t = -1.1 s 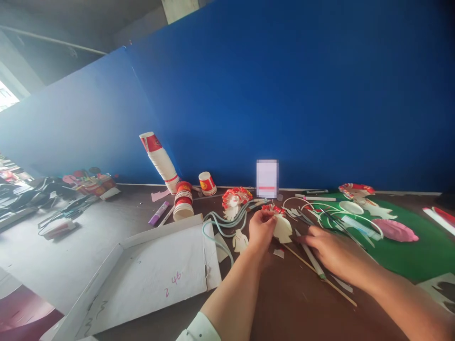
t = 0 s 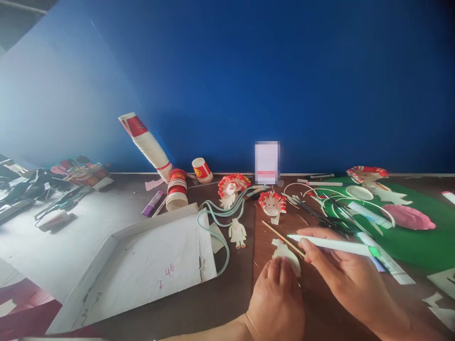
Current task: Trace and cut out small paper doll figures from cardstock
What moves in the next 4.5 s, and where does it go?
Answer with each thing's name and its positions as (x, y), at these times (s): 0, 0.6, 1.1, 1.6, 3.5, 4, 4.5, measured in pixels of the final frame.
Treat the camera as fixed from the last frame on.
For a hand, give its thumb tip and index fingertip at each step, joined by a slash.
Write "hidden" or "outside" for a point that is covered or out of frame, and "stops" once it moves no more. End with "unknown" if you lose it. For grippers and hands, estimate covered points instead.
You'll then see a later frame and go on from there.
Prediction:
white marker with green end: (334, 245) (324, 262) (322, 262) (324, 270) hidden hidden (331, 268)
white cardstock doll cutout: (286, 254) (291, 262) (289, 261) (289, 261) (295, 266) stops
left hand: (299, 286)/(294, 266) (303, 287)/(300, 271) (308, 293)/(302, 273) (307, 302)/(299, 279) (290, 287)/(297, 279) (297, 288)/(299, 279) (297, 286)/(301, 274)
right hand: (305, 243)/(298, 236) (297, 255)/(297, 258) (296, 258)/(296, 259) (298, 264)/(297, 263) unknown

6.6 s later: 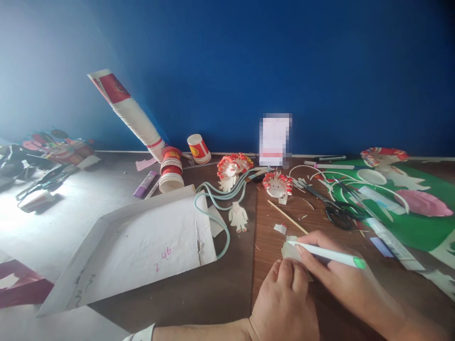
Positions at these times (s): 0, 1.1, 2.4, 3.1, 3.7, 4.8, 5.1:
right hand: (300, 248)/(300, 247) (299, 248)/(299, 247) (301, 251)/(302, 254) (302, 252)/(303, 256) (302, 253)/(305, 258) (304, 251)/(308, 257) (303, 247)/(308, 256)

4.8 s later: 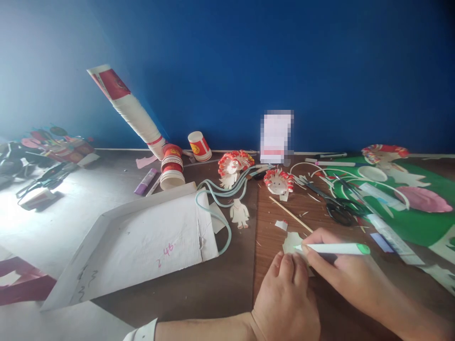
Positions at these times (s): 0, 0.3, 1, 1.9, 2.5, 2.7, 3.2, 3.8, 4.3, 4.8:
white marker with green end: (334, 248) (334, 242) (334, 243) (333, 241) (333, 239) (333, 238) (334, 237) (336, 235) stops
right hand: (306, 247)/(309, 253) (305, 243)/(309, 251) (306, 244)/(310, 251) (306, 242)/(312, 250) (308, 240)/(312, 248) (308, 241)/(312, 248) (309, 239)/(313, 246) (309, 236)/(313, 242) stops

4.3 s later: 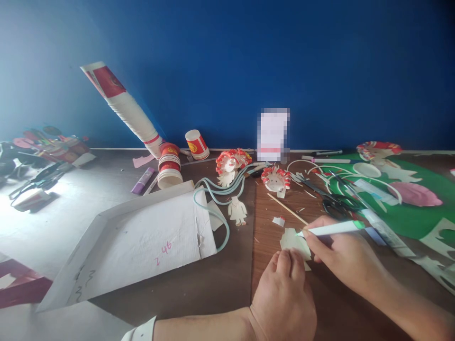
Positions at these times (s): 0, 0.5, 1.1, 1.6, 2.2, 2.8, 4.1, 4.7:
white marker with green end: (332, 229) (333, 228) (331, 229) (339, 228) (350, 227) (351, 161) (312, 179) (323, 184)
white cardstock doll cutout: (294, 243) (295, 243) (295, 243) (295, 243) (304, 224) (285, 151) (285, 167) (284, 165)
left hand: (306, 282)/(303, 262) (307, 282)/(303, 264) (308, 283)/(303, 264) (311, 289)/(301, 265) (286, 238)/(291, 232) (289, 153)/(278, 163) (286, 166)/(278, 174) (286, 163)/(279, 172)

